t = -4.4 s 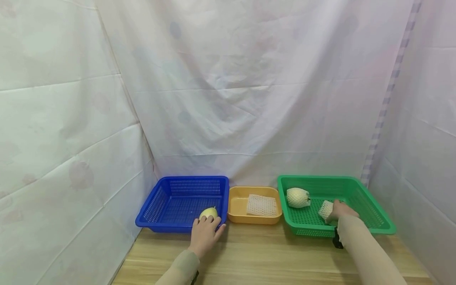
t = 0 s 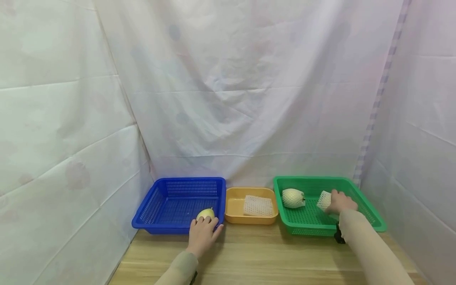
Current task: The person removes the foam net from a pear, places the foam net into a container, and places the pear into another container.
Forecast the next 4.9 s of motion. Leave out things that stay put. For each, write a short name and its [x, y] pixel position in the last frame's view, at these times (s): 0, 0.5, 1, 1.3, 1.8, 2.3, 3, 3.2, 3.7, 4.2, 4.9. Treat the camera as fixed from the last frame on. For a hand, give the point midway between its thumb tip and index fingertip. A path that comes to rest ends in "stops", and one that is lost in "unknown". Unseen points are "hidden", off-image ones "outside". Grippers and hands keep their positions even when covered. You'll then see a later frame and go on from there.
yellow pear: [330, 203] [331, 202] [330, 200] [329, 199] [329, 199] [328, 197] [326, 196] [326, 195] [323, 193] [321, 192] [315, 191]
white foam net: [326, 202] [326, 201] [326, 199] [325, 198] [325, 198] [324, 196] [323, 195] [322, 194] [320, 192] [317, 191] [312, 190]
right hand: [331, 205] [332, 205] [330, 202] [330, 201] [330, 201] [328, 198] [326, 196] [326, 196] [324, 193] [320, 192] [315, 191]

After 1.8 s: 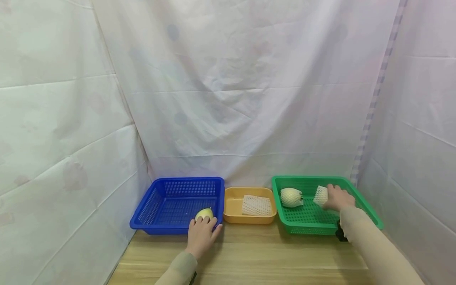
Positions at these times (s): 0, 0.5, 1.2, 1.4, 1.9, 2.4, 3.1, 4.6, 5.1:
yellow pear: [327, 198] [326, 196] [324, 195] [324, 195] [321, 192] [319, 192] [313, 190] [298, 192] [292, 192]
white foam net: [323, 197] [322, 195] [321, 194] [320, 194] [318, 191] [315, 191] [310, 189] [295, 191] [288, 192]
right hand: [327, 200] [326, 197] [324, 195] [324, 195] [321, 192] [318, 192] [313, 190] [297, 192] [291, 193]

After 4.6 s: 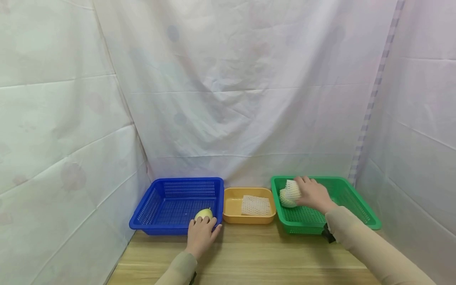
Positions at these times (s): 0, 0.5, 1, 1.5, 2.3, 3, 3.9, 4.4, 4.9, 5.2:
yellow pear: [297, 192] [291, 192] [285, 193] [279, 196] [272, 200] [266, 205] [260, 211] [258, 216] [256, 220] [255, 223]
white foam net: [294, 191] [288, 192] [281, 192] [277, 196] [269, 200] [263, 205] [258, 211] [256, 216] [254, 220] [252, 223]
right hand: [296, 192] [290, 193] [283, 194] [279, 197] [270, 201] [264, 206] [259, 214] [257, 218] [255, 222] [253, 225]

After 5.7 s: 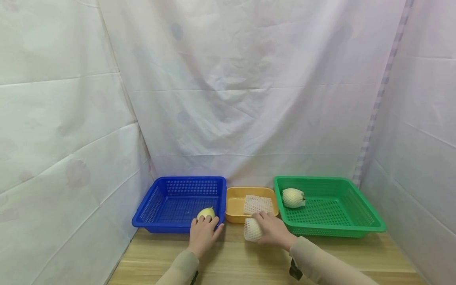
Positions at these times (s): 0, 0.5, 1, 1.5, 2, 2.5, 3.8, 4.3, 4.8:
white foam net: [253, 230] [252, 236] [253, 238] [253, 238] [253, 237] [254, 237] [259, 237] stops
left hand: [220, 227] [220, 227] [219, 227] [221, 225] [242, 231] [245, 237] [258, 238] [258, 241] [254, 240]
right hand: [255, 231] [254, 238] [255, 240] [255, 241] [255, 241] [256, 240] stops

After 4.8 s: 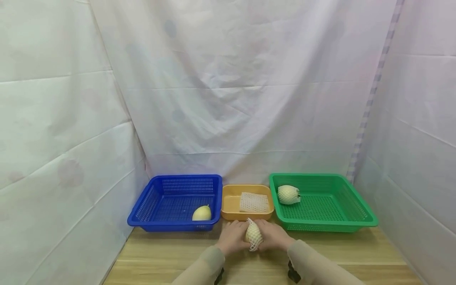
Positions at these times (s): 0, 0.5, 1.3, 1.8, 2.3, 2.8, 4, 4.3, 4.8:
yellow pear: [253, 234] [252, 234] [252, 236] [252, 235] [249, 235] [246, 235] [240, 236] stops
white foam net: [254, 235] [255, 235] [255, 236] [256, 235] [255, 235] [256, 236] [261, 236] [263, 236] [265, 237]
left hand: [250, 237] [250, 237] [253, 238] [252, 236] [250, 237] [247, 238] [239, 238] [237, 239] [237, 243]
right hand: [255, 238] [256, 238] [253, 238] [256, 239] [257, 238] [257, 235] [267, 238] [270, 239] [273, 240]

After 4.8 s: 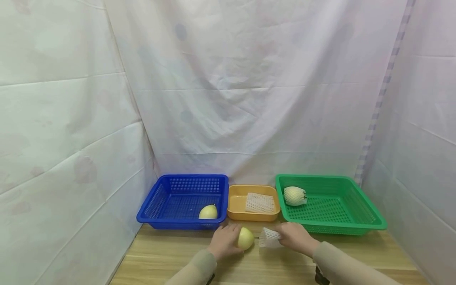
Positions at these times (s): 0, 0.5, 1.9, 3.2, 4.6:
white foam net: [271, 237] [266, 229] [255, 202] stops
right hand: [279, 240] [273, 230] [261, 203] [258, 196] [250, 206]

